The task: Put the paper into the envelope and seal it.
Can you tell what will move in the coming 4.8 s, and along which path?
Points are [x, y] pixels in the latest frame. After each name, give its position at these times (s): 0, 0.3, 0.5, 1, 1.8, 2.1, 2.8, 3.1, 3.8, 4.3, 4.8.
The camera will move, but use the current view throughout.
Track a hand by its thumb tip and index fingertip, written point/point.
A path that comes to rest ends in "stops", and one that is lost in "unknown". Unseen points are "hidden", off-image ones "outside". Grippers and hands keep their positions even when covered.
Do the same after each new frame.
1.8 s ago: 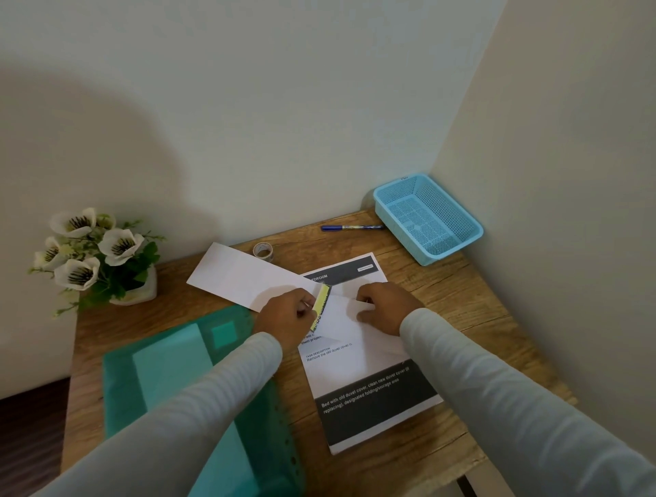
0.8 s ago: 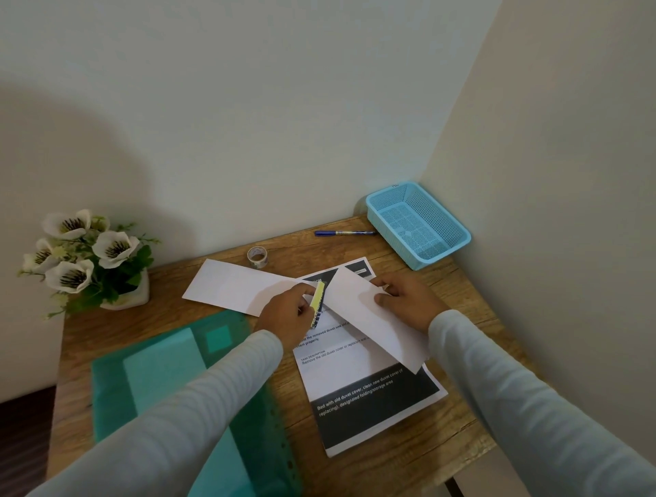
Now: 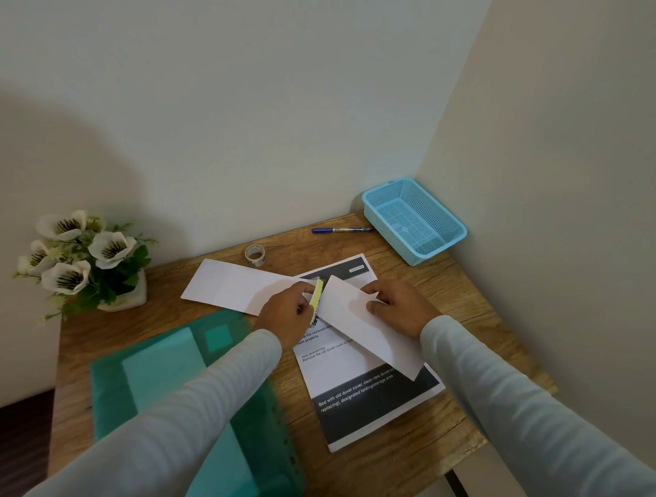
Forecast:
white envelope: [250, 290] [255, 287] [263, 287] [257, 290] [271, 287] [267, 291] [328, 231] [322, 236] [337, 248] [337, 252] [335, 238]
folded white paper: [371, 326] [365, 331] [359, 328] [347, 326] [335, 320] hidden hidden hidden hidden hidden hidden
left hand: [311, 304]/[315, 287] [315, 307]/[321, 291] [321, 311]/[329, 296] [317, 314]/[325, 297] [328, 308]/[336, 293] [327, 301]/[337, 284] [306, 175]/[315, 168] [304, 205]/[312, 200] [329, 209]/[332, 198] [327, 198]/[331, 197] [332, 202]/[337, 196]
right hand: [370, 302]/[361, 289] [357, 305]/[346, 296] [342, 301]/[335, 289] [371, 325]/[361, 302] [341, 315]/[339, 298] [336, 306]/[338, 295] [349, 139]/[341, 157] [347, 221]/[350, 196] [351, 217]/[355, 201] [350, 212]/[351, 203] [352, 214]/[351, 208]

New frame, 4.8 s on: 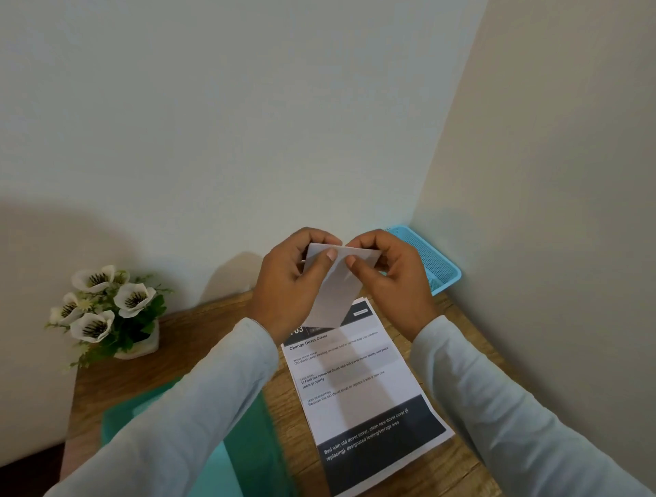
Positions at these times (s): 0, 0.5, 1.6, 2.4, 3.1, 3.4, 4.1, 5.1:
white envelope: [335, 284] [332, 304] [363, 382] [364, 389] stops
left hand: [331, 252]/[335, 248] [330, 260]/[333, 259] [297, 358]/[296, 348] [289, 392]/[296, 374] [303, 378]/[303, 355] [300, 385]/[301, 364] stops
right hand: [349, 262]/[348, 257] [347, 269]/[347, 268] [360, 347]/[350, 342] [333, 374]/[319, 353] [328, 370]/[309, 340] [327, 372]/[310, 342] [324, 376]/[304, 343] [334, 398]/[335, 358]

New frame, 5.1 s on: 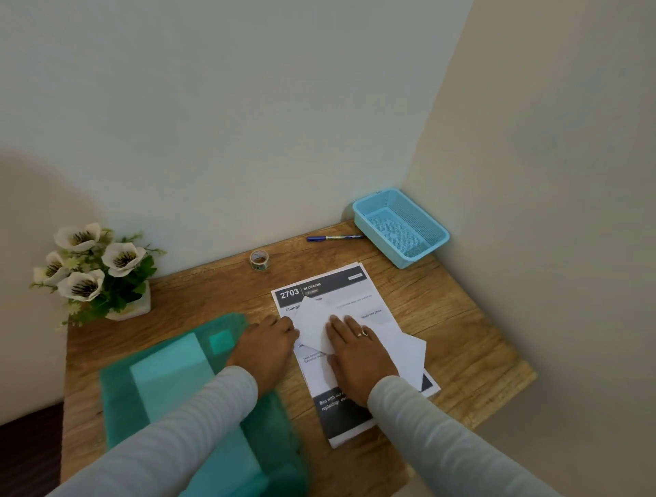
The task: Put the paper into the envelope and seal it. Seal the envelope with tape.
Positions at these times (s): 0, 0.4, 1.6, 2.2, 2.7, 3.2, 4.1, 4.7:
white envelope: [358, 343] [354, 341] [351, 314] [316, 334] [312, 338] [308, 342] stops
small tape roll: [259, 259] [259, 259] [259, 259] [259, 259] [259, 259] [261, 261] [341, 279] [343, 283]
left hand: [293, 343]/[297, 322] [299, 344]/[301, 325] [296, 305]/[279, 273] [250, 335]/[253, 322] [248, 324]/[260, 322] [252, 268]/[260, 253] [345, 286]/[338, 286] [337, 296]/[342, 285]
right hand: [329, 353]/[329, 316] [396, 367]/[414, 337] [417, 300]/[412, 291] [374, 316]/[374, 297] [367, 328]/[368, 303] [368, 328]/[368, 304] [350, 286]/[351, 281] [357, 287]/[356, 284]

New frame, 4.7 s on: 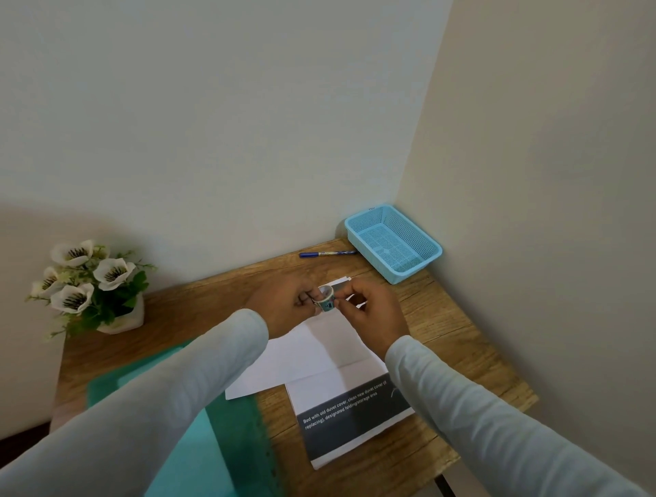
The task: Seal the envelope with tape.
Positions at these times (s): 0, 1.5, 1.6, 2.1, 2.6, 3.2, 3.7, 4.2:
small tape roll: [324, 296] [255, 264] stops
small teal piece of tape: [328, 305] [355, 303] [355, 306] [340, 322] stops
left hand: [318, 309]/[323, 299] [275, 285]/[282, 277] [299, 303]/[304, 296] [321, 333]/[326, 319] [320, 342]/[332, 321] [321, 339]/[332, 320] stops
right hand: [337, 300]/[336, 297] [361, 307]/[365, 303] [360, 310]/[363, 308] [347, 315]/[346, 319] [346, 317]/[346, 322] [345, 317]/[346, 320] [340, 318]/[355, 314] [345, 319]/[354, 320]

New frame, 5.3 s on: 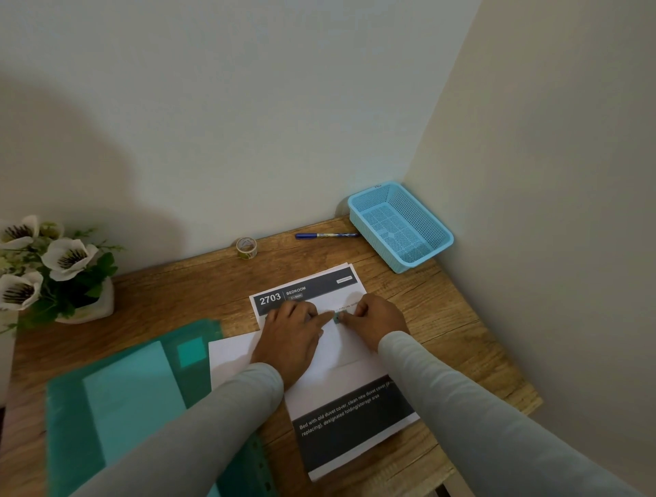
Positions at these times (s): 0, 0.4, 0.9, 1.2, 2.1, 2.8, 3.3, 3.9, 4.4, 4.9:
white envelope: [286, 355] [286, 355] [286, 355] [286, 355] [286, 355] [286, 355] [289, 360] [326, 291] [325, 301] [372, 267]
small teal piece of tape: [338, 318] [339, 315] [338, 316] [339, 316] [340, 316] [340, 317] [341, 321] [379, 282] [390, 298] [429, 271]
left hand: [319, 330]/[324, 314] [318, 329]/[325, 314] [319, 327]/[320, 310] [318, 328]/[319, 311] [318, 331]/[319, 314] [322, 329]/[321, 309] [297, 364]/[283, 319] [279, 292]/[285, 272] [258, 292]/[257, 289] [282, 272]/[285, 271]
right hand: [340, 312]/[357, 315] [350, 309]/[358, 312] [338, 311]/[355, 314] [335, 316]/[353, 317] [337, 316]/[356, 317] [343, 327]/[359, 321] [342, 340]/[353, 310] [382, 288]/[386, 290] [392, 305]/[392, 301] [434, 283]/[432, 277]

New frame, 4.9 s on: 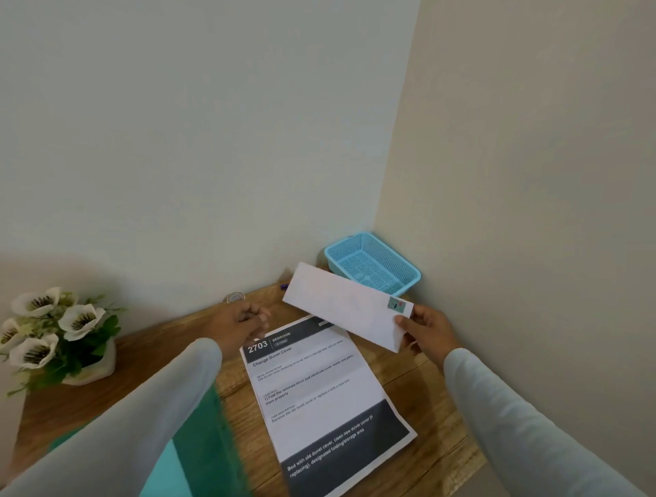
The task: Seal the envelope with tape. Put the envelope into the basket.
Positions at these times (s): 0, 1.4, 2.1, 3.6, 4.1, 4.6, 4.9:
white envelope: [347, 306] [388, 278] stops
small teal piece of tape: [397, 304] [426, 285] stops
printed sheet with dark bands: [318, 399] [317, 398] [309, 386] [314, 395] [313, 393] [313, 394] [317, 407]
left hand: [265, 318]/[268, 317] [298, 387]/[281, 348] [300, 429]/[275, 351] [299, 419]/[281, 345] [300, 411]/[278, 334] [282, 353]/[282, 324] [286, 374]/[292, 346]
right hand: [401, 315]/[399, 310] [334, 379]/[338, 352] [296, 378]/[296, 339] [314, 347]/[331, 309] [332, 321]/[334, 323] [339, 336]/[335, 326] [322, 365]/[319, 344]

